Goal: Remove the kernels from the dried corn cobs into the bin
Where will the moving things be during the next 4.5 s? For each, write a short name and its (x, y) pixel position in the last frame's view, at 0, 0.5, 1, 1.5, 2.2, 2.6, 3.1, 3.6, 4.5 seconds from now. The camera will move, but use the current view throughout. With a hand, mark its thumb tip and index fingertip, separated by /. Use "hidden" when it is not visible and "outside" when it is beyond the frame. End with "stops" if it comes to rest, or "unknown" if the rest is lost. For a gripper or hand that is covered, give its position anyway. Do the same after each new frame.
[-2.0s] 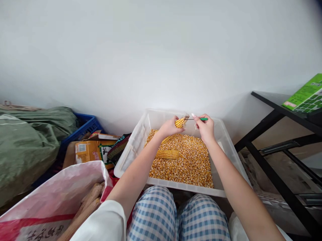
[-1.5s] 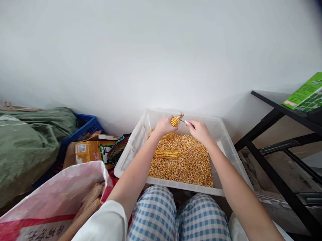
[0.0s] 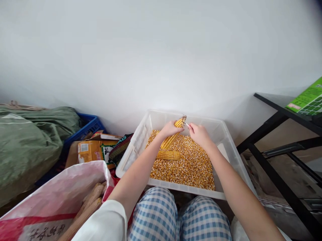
left hand: (183, 129)/(181, 127) (182, 133)/(179, 130) (185, 132)/(184, 132) (184, 136)/(182, 135) (183, 135)/(179, 133) (181, 133)/(177, 129) (184, 135)/(179, 133) (183, 134)/(176, 129) (181, 134)/(177, 127)

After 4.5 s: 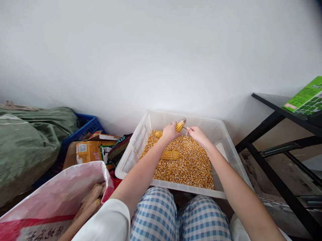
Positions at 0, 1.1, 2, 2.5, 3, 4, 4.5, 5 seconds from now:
dried yellow corn cob: (175, 131) (174, 131) (173, 135) (181, 139) (181, 139) (179, 136) stops
green-handled screwdriver: (188, 129) (187, 130) (199, 157) stops
left hand: (180, 134)/(177, 126) (180, 134)/(178, 128) (182, 124)/(182, 129) (187, 122)/(190, 130) (184, 119)/(191, 125) (180, 117)/(186, 121) (178, 115)/(180, 119) (179, 117)/(178, 121)
right hand: (187, 128)/(186, 134) (187, 130)/(186, 135) (187, 130)/(187, 129) (186, 122)/(180, 124) (185, 123)/(180, 122) (185, 123)/(182, 118) (180, 126)/(177, 124) (181, 127)/(175, 127)

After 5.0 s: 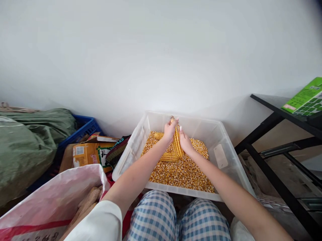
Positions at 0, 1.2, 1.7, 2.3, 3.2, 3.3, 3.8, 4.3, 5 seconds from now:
dried yellow corn cob: (177, 139) (173, 135) (171, 133) (168, 131) (166, 129) (166, 129) (165, 130) (169, 123) (175, 119)
left hand: (178, 119)/(177, 122) (170, 115)/(170, 119) (167, 115)/(167, 118) (163, 113)/(164, 117) (159, 112)/(160, 116) stops
right hand: (180, 129)/(174, 128) (175, 131)/(171, 128) (175, 132)/(171, 128) (174, 134)/(171, 127) (171, 138)/(171, 126) (172, 137)/(171, 126) (174, 133)/(170, 127) (186, 123)/(180, 121) (191, 120)/(190, 117)

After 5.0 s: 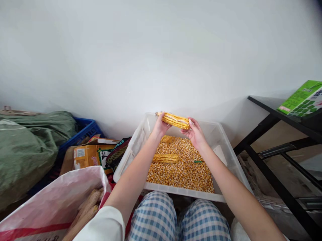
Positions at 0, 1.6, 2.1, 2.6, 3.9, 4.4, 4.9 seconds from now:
dried yellow corn cob: (175, 120) (181, 128) (168, 119) (163, 119) (164, 125) stops
right hand: (190, 122)/(189, 119) (184, 124)/(181, 122) (166, 117)/(174, 111) (160, 118)/(168, 111) (162, 124)/(169, 118) stops

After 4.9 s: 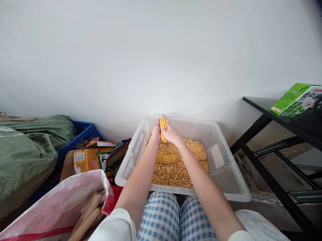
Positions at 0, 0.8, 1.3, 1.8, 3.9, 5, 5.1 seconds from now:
dried yellow corn cob: (164, 128) (165, 127) (166, 126) (172, 123) (172, 124) hidden hidden
left hand: (160, 121)/(162, 117) (155, 120)/(159, 117) (157, 117)/(162, 117) (169, 118)/(169, 115) (160, 114)/(166, 111) unknown

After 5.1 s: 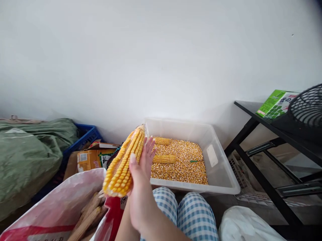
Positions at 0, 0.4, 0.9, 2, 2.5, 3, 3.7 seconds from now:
dried yellow corn cob: hidden (90, 186) (145, 149) (184, 126) (182, 128) stops

